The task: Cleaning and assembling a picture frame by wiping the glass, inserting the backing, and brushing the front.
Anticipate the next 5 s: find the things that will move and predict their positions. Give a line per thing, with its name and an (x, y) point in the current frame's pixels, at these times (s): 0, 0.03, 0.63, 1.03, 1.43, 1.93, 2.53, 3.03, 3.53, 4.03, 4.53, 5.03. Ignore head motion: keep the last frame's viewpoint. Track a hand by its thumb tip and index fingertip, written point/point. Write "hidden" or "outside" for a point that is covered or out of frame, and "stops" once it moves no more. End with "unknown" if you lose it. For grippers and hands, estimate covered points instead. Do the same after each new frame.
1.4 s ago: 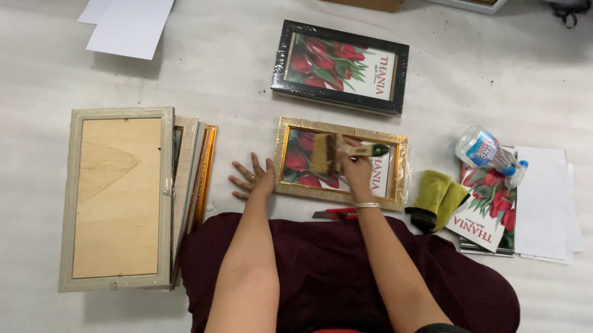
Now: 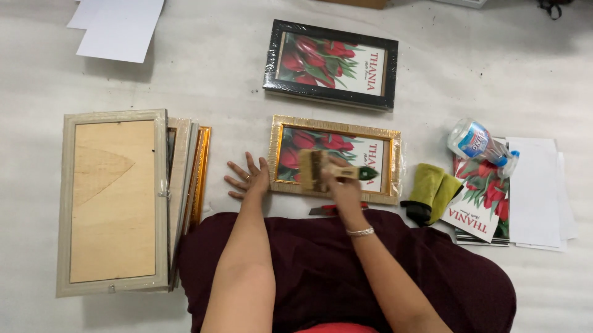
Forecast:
wide paintbrush with green-tipped wooden handle: (334, 172) (321, 172) (431, 173) (302, 155) (422, 162) (308, 133) (388, 172) (391, 135) (384, 115) (357, 111) (316, 130) (293, 148)
right hand: (321, 171)/(330, 156) (307, 171)/(315, 156) (421, 170)/(433, 160) (297, 158)/(298, 142) (417, 161)/(425, 150) (288, 131)/(301, 136) (384, 178)/(384, 167) (383, 142)/(387, 132) (374, 120)/(380, 112) (346, 113)/(357, 107) (311, 132)/(318, 126) (293, 153)/(292, 147)

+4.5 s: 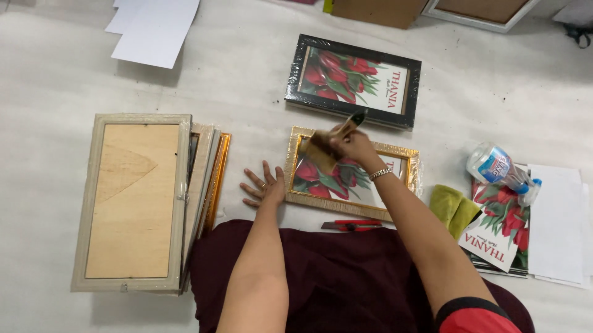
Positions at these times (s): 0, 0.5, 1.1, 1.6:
wide paintbrush with green-tipped wooden handle: (334, 142) (310, 159) (340, 134) (443, 156)
right hand: (328, 143)/(335, 138) (309, 164)/(308, 157) (331, 136)/(342, 137) (439, 153)/(440, 147)

